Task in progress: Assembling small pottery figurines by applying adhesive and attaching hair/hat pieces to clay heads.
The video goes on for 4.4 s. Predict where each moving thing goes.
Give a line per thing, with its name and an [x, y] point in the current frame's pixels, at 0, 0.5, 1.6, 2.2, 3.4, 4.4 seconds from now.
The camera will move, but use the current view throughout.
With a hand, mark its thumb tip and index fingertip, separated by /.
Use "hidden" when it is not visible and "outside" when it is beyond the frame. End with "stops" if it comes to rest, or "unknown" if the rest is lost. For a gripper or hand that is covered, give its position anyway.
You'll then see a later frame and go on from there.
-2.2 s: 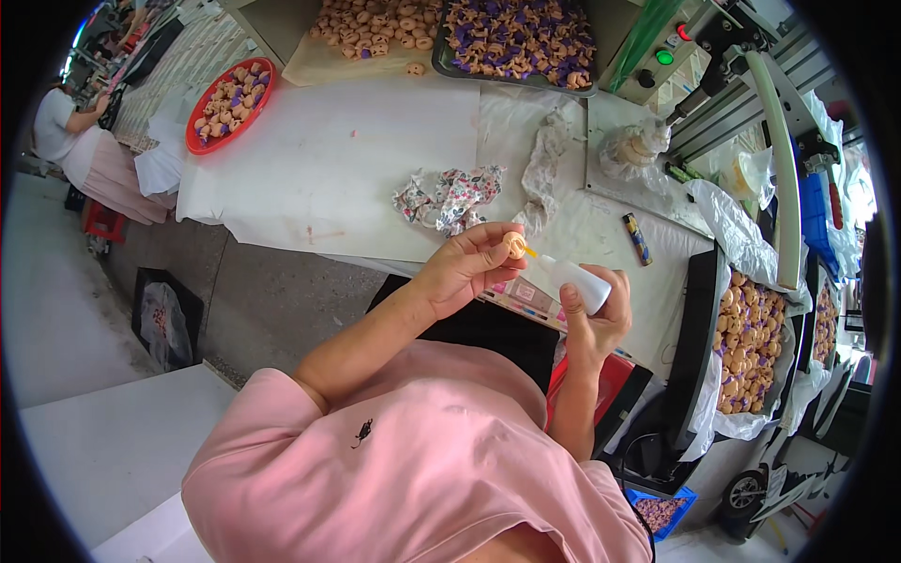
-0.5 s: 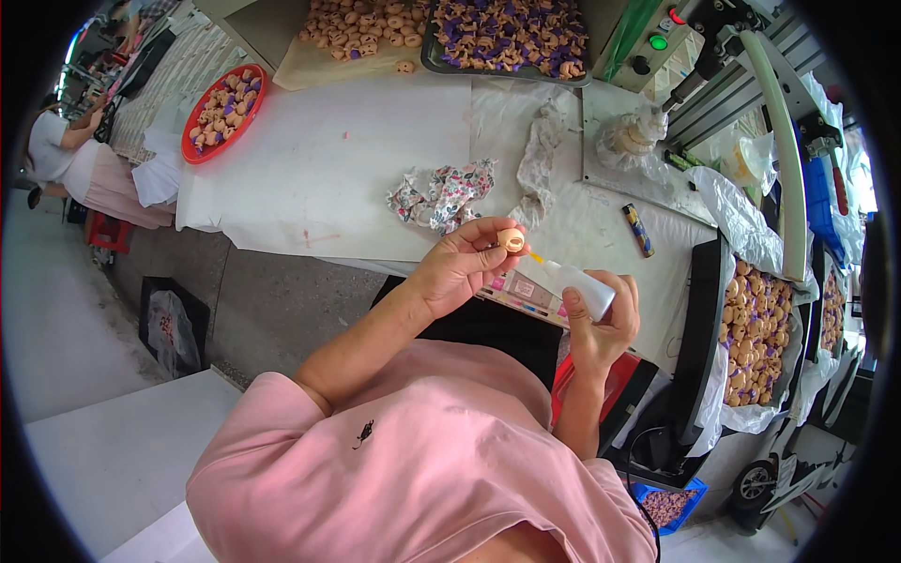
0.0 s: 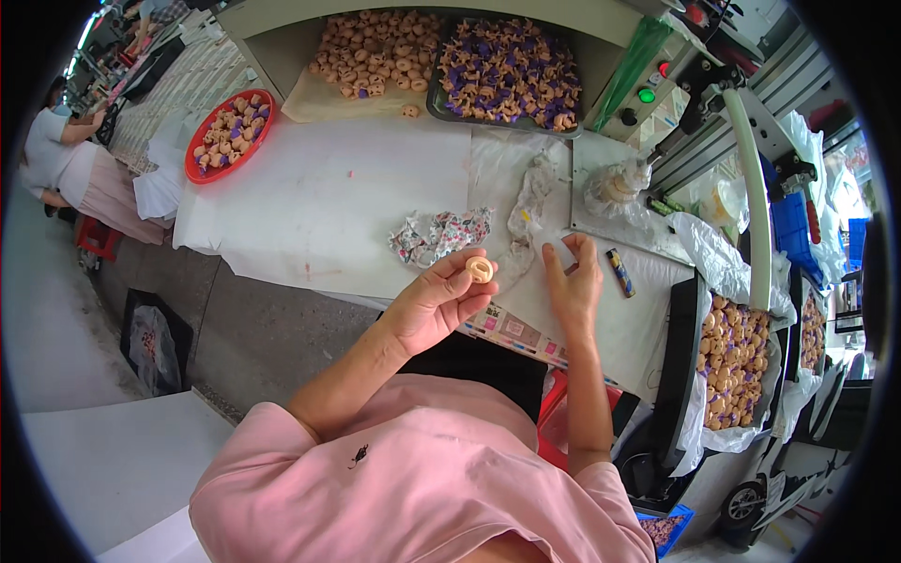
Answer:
peach figurine head: [479, 269] [449, 275] [455, 252] [470, 263] [533, 285] [516, 261]
purple and peach figurine piece: hidden hidden [529, 187] [537, 255] [558, 284] [524, 242]
long white press lever: [755, 194] [755, 194] [755, 194] [755, 194] [755, 194] [793, 102]
left hand: [466, 275]/[481, 251] [428, 275]/[453, 256] [436, 247]/[459, 233] [451, 257]/[476, 241] [525, 288]/[541, 268] [506, 257]/[512, 250]
right hand: [552, 249]/[567, 243] [565, 124]/[555, 115] [535, 186]/[526, 176] [533, 269]/[530, 252] [557, 295]/[565, 271] [795, 107]/[804, 88]

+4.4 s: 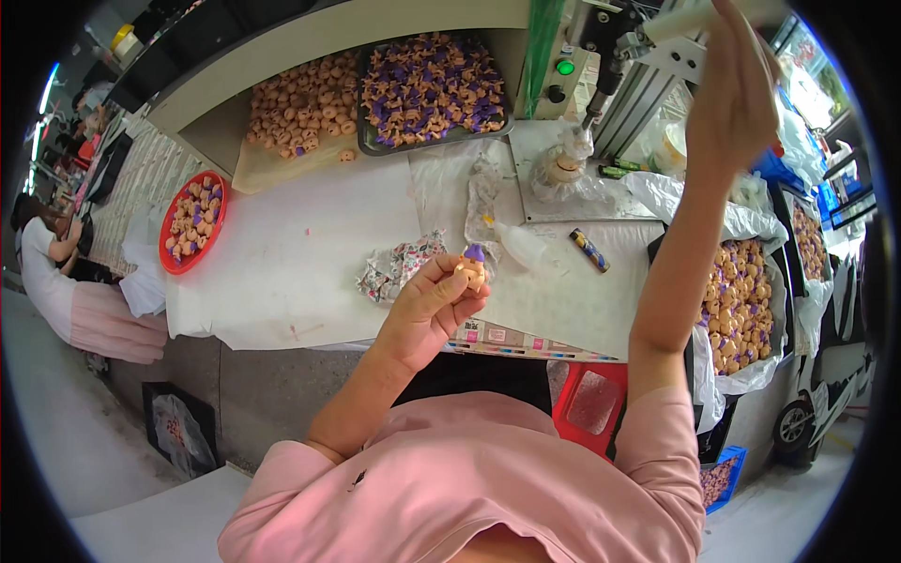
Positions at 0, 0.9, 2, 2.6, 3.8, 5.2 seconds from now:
peach figurine head: [472, 274] [427, 261] [561, 168] [565, 160] hidden hidden
purple and peach figurine piece: [474, 255] [420, 242] [563, 158] hidden hidden hidden
long white press lever: [700, 18] outside outside [732, 86] [689, 133] [689, 133]
assembled purple and peach figurine: [566, 165] [683, 209] hidden hidden hidden hidden
left hand: [461, 274]/[466, 265] [415, 267]/[427, 243] [555, 168]/[555, 152] [564, 170]/[562, 149] [322, 139]/[309, 126] [380, 201]/[379, 186]
right hand: [704, 23]/outside [651, 224]/[671, 205] [636, 227]/[633, 211] [732, 67]/[713, 60] [511, 315]/[506, 305] [496, 329]/[490, 318]

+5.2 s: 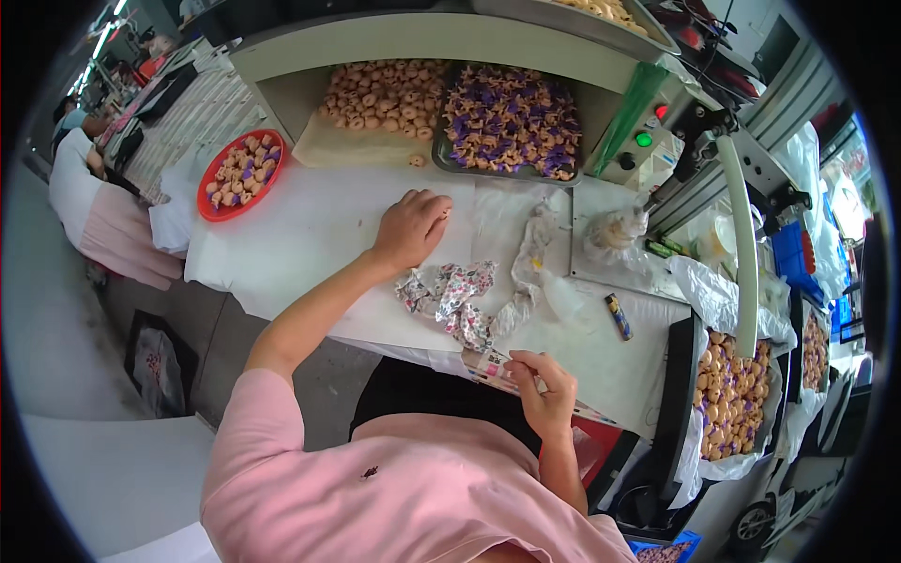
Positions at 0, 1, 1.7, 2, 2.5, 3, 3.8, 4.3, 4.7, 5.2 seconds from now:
white glue bottle with yellow nozzle: [562, 297] [577, 308] [578, 350] [574, 349] [578, 357] [577, 359] [589, 352] [557, 285] [562, 299] [562, 299]
peach figurine head: hidden [494, 292] [516, 314] [516, 315] [515, 317] [518, 320] [515, 319] [450, 311] [417, 301] [479, 317]
purple and peach figurine piece: hidden [418, 228] [418, 228] [418, 228] [418, 228] [418, 228] [418, 228] [418, 228] [422, 228] [500, 316]
peach figurine head: hidden hidden [489, 323] [489, 322] [489, 322] [492, 324] [490, 323] [476, 323] [463, 323] [446, 323]
peach figurine head: hidden [464, 326] [482, 347] [482, 347] [482, 348] hidden hidden [421, 353] [395, 346] [438, 350]
left hand: [437, 215]/[441, 200] [479, 290]/[494, 271] [506, 318]/[517, 303] [505, 321]/[517, 304] [506, 324]/[513, 304] [508, 331]/[513, 305] [505, 332]/[510, 303] [438, 320]/[449, 296] [401, 308]/[417, 284] [460, 316]/[480, 302]
right hand: [517, 368]/[515, 357] [567, 314]/[584, 296] [560, 353]/[588, 339] [557, 352]/[583, 339] [560, 357]/[588, 347] [556, 361]/[586, 348] [574, 352]/[596, 344] [544, 272]/[554, 258] [426, 232]/[422, 218] [500, 331]/[499, 304]

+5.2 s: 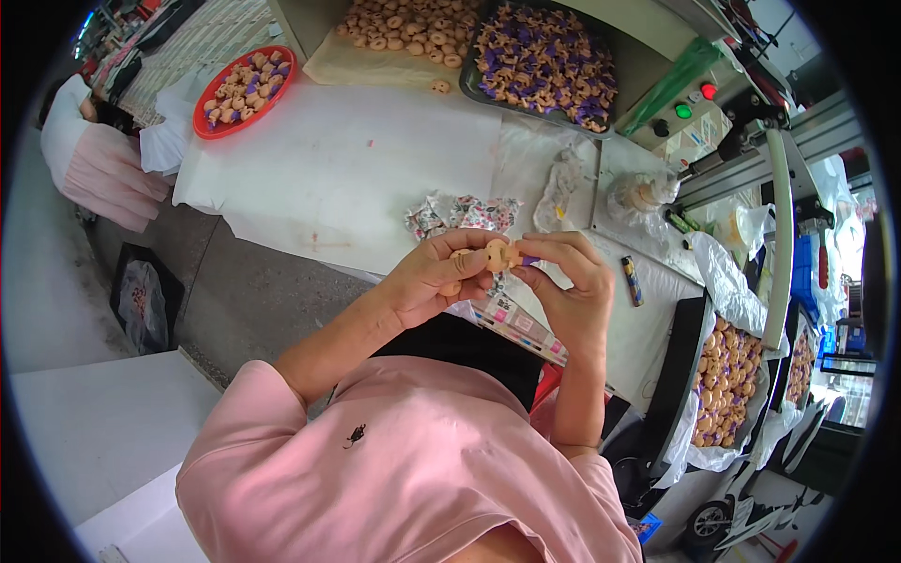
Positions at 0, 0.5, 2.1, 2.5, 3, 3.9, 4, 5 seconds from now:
white glue bottle with yellow nozzle: [582, 252] [582, 252] [582, 252] [582, 252] [582, 252] [582, 252] [582, 252] [620, 317]
peach figurine head: [498, 256] [524, 288] [510, 220] [589, 196] [642, 196] hidden hidden hidden
purple and peach figurine piece: [524, 258] [546, 295] [515, 198] [593, 178] [650, 188] hidden hidden hidden
peach figurine head: [462, 259] [488, 272] hidden hidden hidden [593, 202] [588, 203] [543, 264]
peach figurine head: [449, 287] hidden [463, 249] hidden hidden [567, 216] [563, 219] [501, 286]
left hand: [479, 253]/[500, 240] [520, 286]/[523, 278] [499, 219]/[516, 210] [589, 196]/[590, 191] [642, 198]/[641, 188] [595, 206]/[598, 196] [592, 210]/[597, 200] [536, 260]/[553, 251]
right hand: [520, 274]/[524, 245] [550, 303]/[550, 287] [652, 223]/[649, 207] [722, 326]/[733, 319] [722, 261]/[727, 247] [638, 257]/[657, 232] [622, 255]/[642, 233] [607, 316]/[626, 308]

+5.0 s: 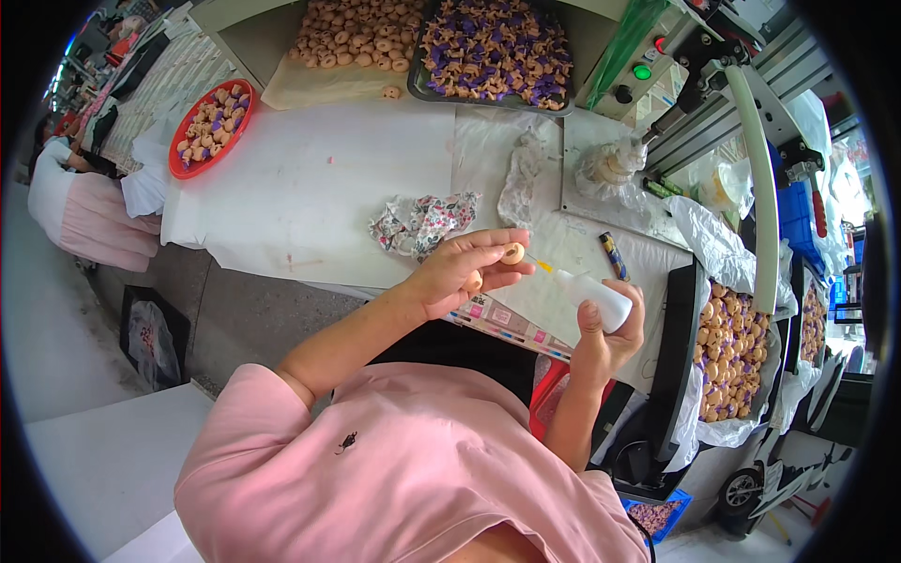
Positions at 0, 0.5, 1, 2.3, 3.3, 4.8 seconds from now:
white glue bottle with yellow nozzle: [595, 298] [581, 296] [573, 290] [576, 304] [557, 239] [557, 239]
peach figurine head: [512, 253] [509, 253] [512, 254] [515, 255] [452, 236] [493, 247]
peach figurine head: [472, 281] [473, 285] hidden hidden [414, 282] hidden
purple and peach figurine piece: hidden hidden hidden hidden [545, 81] [512, 246]
left hand: [503, 250]/[522, 238] [509, 256]/[515, 242] [510, 262]/[516, 242] [503, 257]/[514, 239] [437, 243]/[446, 217] [490, 253]/[494, 231]
right hand: [581, 299]/[605, 287] [559, 295]/[588, 284] [552, 289]/[582, 278] [558, 301]/[585, 294] [543, 83]/[547, 65] [515, 261]/[517, 238]

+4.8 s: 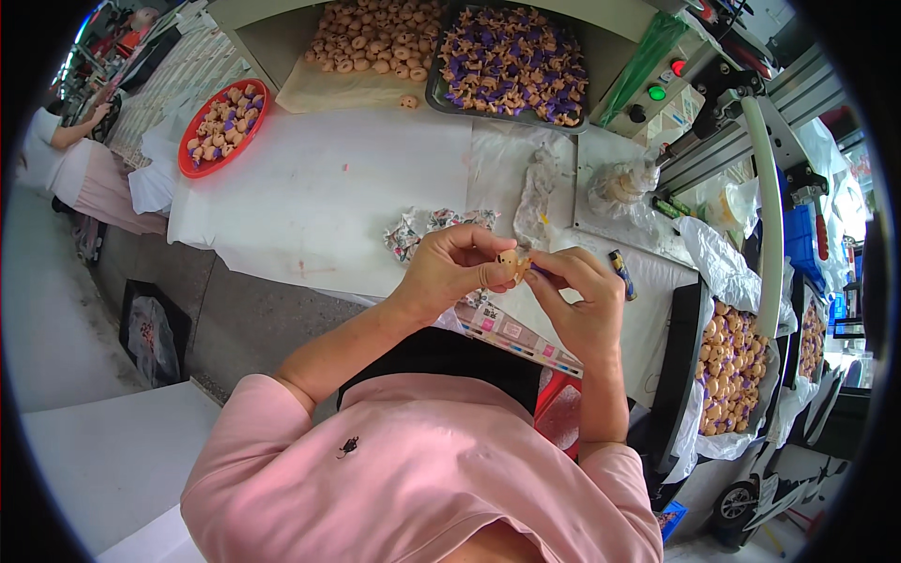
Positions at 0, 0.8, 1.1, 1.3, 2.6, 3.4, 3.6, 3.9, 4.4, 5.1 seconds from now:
white glue bottle with yellow nozzle: [570, 257] [570, 257] [570, 257] [570, 257] [570, 257] [564, 254] [585, 258] [605, 295] [586, 302] [585, 307]
long white press lever: [770, 211] [803, 112] [748, 46] [748, 46] [777, 60] [769, 211] stops
peach figurine head: [510, 263] [518, 249] [499, 241] [488, 224] [630, 185] hidden hidden hidden hidden hidden
peach figurine head: hidden hidden [454, 273] [445, 257] hidden [509, 219] [507, 232] [524, 254] stops
purple and peach figurine piece: [528, 263] [533, 237] [501, 222] [483, 204] [634, 175] hidden hidden hidden hidden hidden
left hand: [506, 270]/[511, 247] [504, 242]/[511, 234] [492, 241]/[501, 228] [484, 223]/[492, 207] [631, 192]/[624, 177] [500, 203]/[525, 203] [495, 219]/[520, 212] [513, 246]/[534, 237] stops
right hand: [531, 278]/[534, 256] [815, 125]/[819, 99] [762, 129]/[765, 120] [636, 204]/[637, 185] unknown

